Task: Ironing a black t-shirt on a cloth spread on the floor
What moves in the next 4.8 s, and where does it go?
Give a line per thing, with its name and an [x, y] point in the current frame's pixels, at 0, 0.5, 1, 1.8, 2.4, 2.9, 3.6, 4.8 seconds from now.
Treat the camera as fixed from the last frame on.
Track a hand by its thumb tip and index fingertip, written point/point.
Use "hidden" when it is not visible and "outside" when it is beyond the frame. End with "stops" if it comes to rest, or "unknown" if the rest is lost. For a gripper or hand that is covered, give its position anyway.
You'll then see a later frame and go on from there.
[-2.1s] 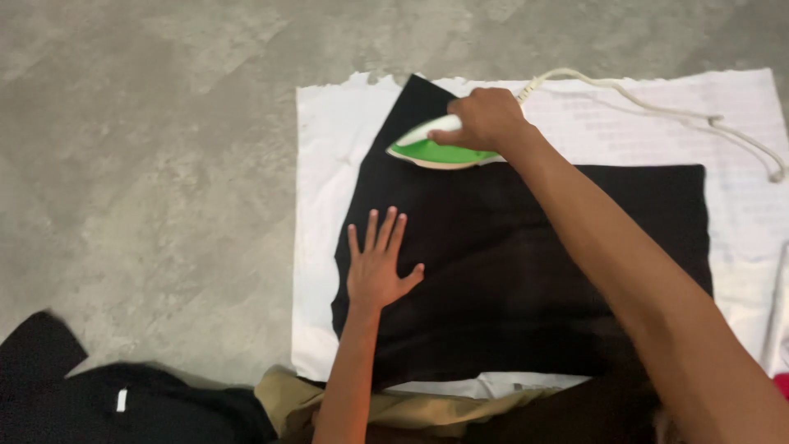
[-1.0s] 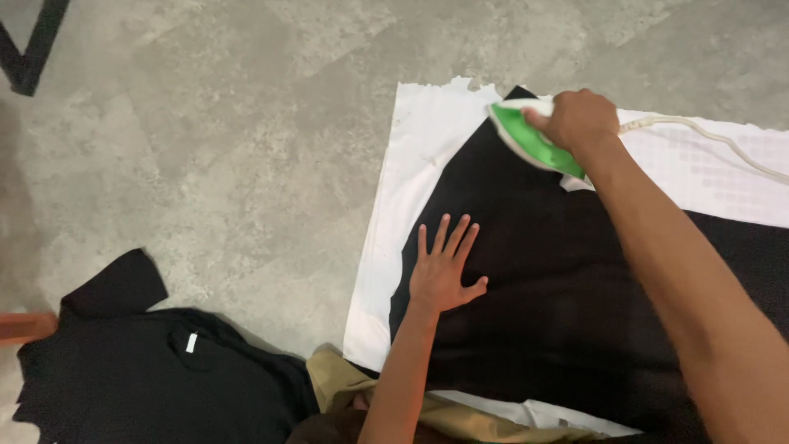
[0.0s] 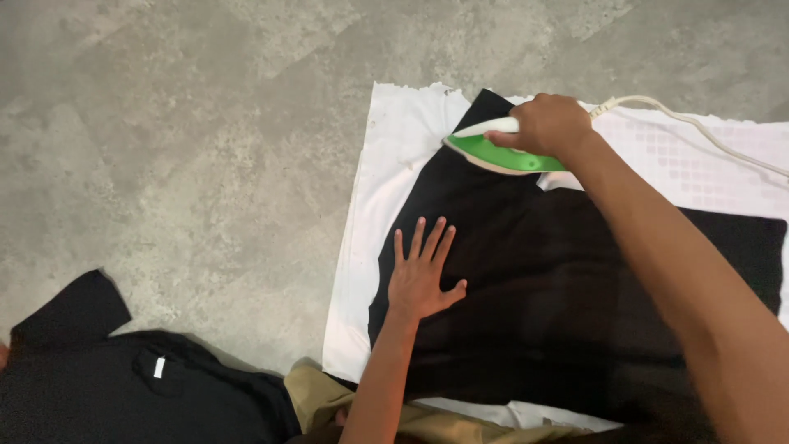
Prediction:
green and white iron: [508, 148] [497, 147] [491, 158] [504, 123] [504, 156] [503, 145] [496, 160] [464, 234]
left hand: [465, 283]/[450, 227] [462, 283]/[455, 227] [464, 280]/[454, 225] [465, 283]/[451, 228] [464, 284]/[450, 228] [463, 285]/[449, 229] [459, 289]/[447, 231] [404, 285]/[390, 241]
right hand: [489, 138]/[526, 130] [477, 132]/[515, 127] [474, 155]/[503, 138] [484, 101]/[526, 109] [488, 152]/[522, 140] [485, 140]/[528, 125] [477, 165]/[517, 142] [436, 234]/[472, 219]

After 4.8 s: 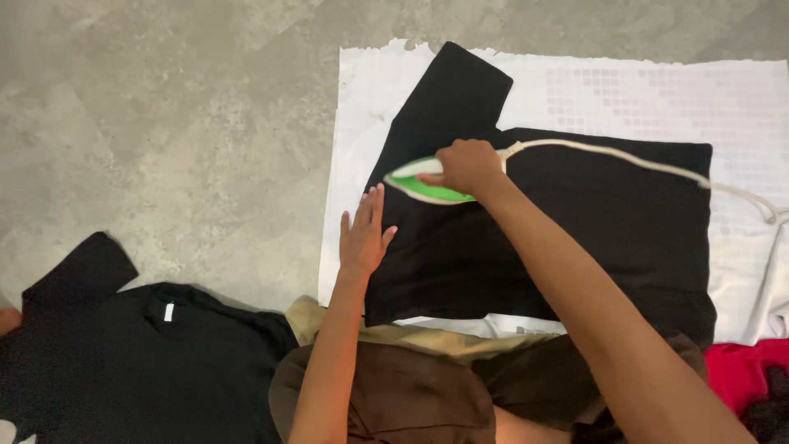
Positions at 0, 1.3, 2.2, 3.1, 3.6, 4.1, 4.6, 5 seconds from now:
green and white iron: [444, 179] [641, 179] [659, 174] [596, 194] [628, 194] [501, 186] [475, 182] [475, 173]
left hand: [392, 227]/[378, 188] [394, 228]/[372, 198] [420, 224]/[407, 189] [419, 224]/[404, 189] [415, 228]/[401, 189] [419, 225]/[398, 189] [416, 224]/[387, 187] [412, 229]/[383, 191]
right hand: [418, 178]/[451, 167] [625, 169]/[656, 174] [646, 151]/[674, 160] [574, 188]/[607, 192] [614, 176]/[646, 189] [473, 190]/[502, 184] [440, 179]/[476, 177] [441, 165]/[469, 166]

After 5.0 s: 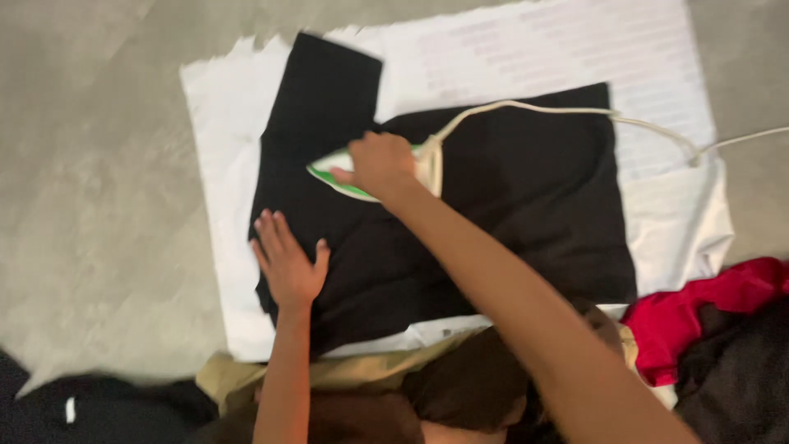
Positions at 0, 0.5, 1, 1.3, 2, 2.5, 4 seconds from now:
green and white iron: [374, 170] [525, 131] [463, 165] [541, 155] [564, 176] [424, 202] [414, 198]
right hand: [332, 173]/[366, 163] [501, 124]/[537, 126] [435, 169]/[471, 161] [519, 157]/[554, 144] [550, 181]/[583, 169] [394, 209]/[419, 202] [380, 212]/[420, 195]

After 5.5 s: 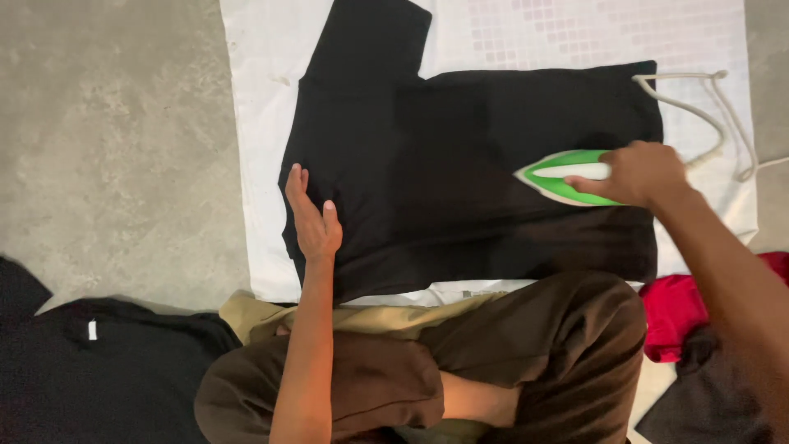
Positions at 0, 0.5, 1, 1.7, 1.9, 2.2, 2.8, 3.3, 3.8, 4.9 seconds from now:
green and white iron: [587, 176] [397, 151] [388, 151] [557, 178] [449, 186] [562, 161] [399, 138] [594, 119] [438, 130] [606, 123]
left hand: [327, 197]/[297, 169] [334, 203]/[297, 167] [336, 202]/[297, 170] [334, 195]/[310, 168] [323, 196]/[314, 172] [327, 197]/[314, 173] [338, 201]/[307, 169] [336, 201]/[314, 174] [337, 201]/[321, 178] [341, 201]/[306, 171]
right hand: [569, 188]/[611, 174] [353, 148]/[396, 148] [347, 153]/[385, 143] [534, 188]/[571, 180] [414, 206]/[448, 192] [542, 172]/[581, 158] [360, 145]/[388, 130] [569, 115]/[621, 120] [403, 141]/[436, 121] [587, 119]/[630, 115]

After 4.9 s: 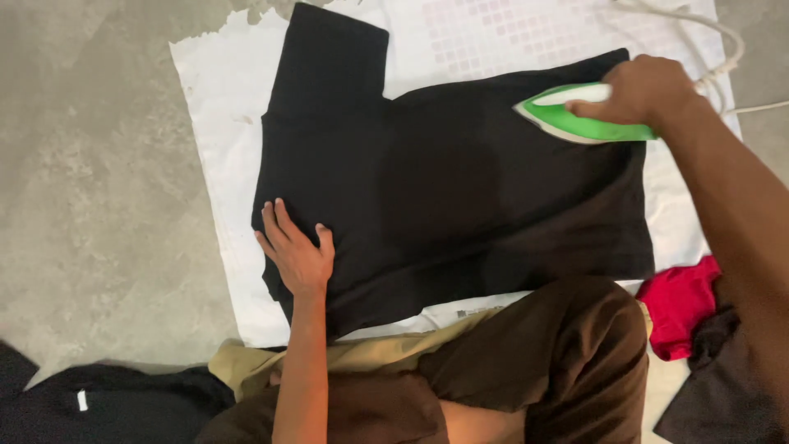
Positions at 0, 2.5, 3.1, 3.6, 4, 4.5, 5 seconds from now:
green and white iron: [590, 112] [714, 139] [709, 107] [713, 98] [729, 105] [702, 148] [697, 135]
black t-shirt: [444, 191] [431, 185] [419, 172] [417, 179] [433, 161] [443, 166] [417, 161]
left hand: [319, 228]/[278, 203] [229, 136]/[216, 146] [380, 87]/[379, 64] [577, 113]/[574, 108] [613, 46]/[607, 40] [301, 79]/[299, 59] [215, 86]/[218, 94]
right hand: [569, 111]/[617, 100] [751, 139]/[766, 113] [780, 84]/[733, 106] [786, 81]/[725, 100] outside/[748, 126] [764, 150]/[743, 165] [765, 127]/[739, 135]

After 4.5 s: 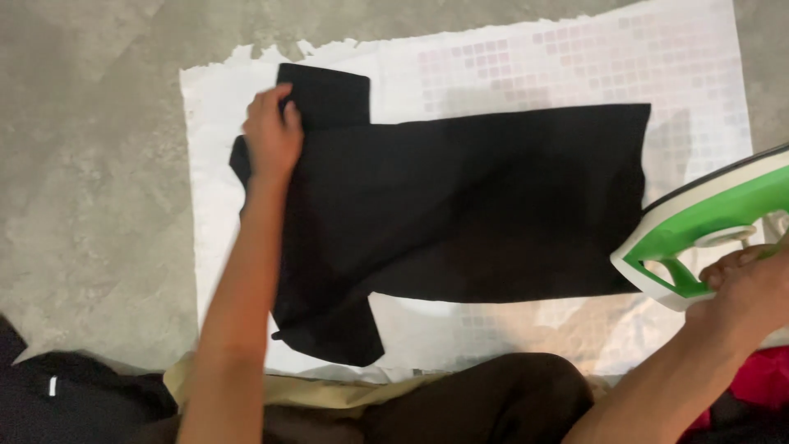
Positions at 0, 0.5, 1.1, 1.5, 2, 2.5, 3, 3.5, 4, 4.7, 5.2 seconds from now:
green and white iron: [713, 231] [706, 216] [698, 189] [693, 195] [588, 201] [416, 262] [414, 260] [408, 268] [367, 282] [336, 274] [314, 260]
black t-shirt: [432, 207] [407, 199] [394, 184] [407, 194] [407, 194] [371, 197] [369, 189] [366, 190] [346, 217] [338, 233] [338, 233]
left hand: [299, 109]/[298, 90] [220, 107]/[223, 114] [579, 93]/[584, 69] [544, 117]/[549, 95] [265, 217]/[242, 197] [286, 221]/[278, 218] [288, 183]/[288, 177] [282, 202]/[275, 196] [292, 252]/[275, 240] [323, 280]/[290, 239] [345, 297]/[295, 250]
right hand: [784, 245]/[755, 259] [783, 223]/[753, 225] [772, 190]/[718, 230] [761, 191]/[720, 221] [612, 187]/[632, 212] [416, 250]/[445, 277] [419, 250]/[445, 290] [414, 261]/[433, 287] [366, 272]/[395, 304] [320, 266]/[350, 255] [298, 248]/[294, 214]

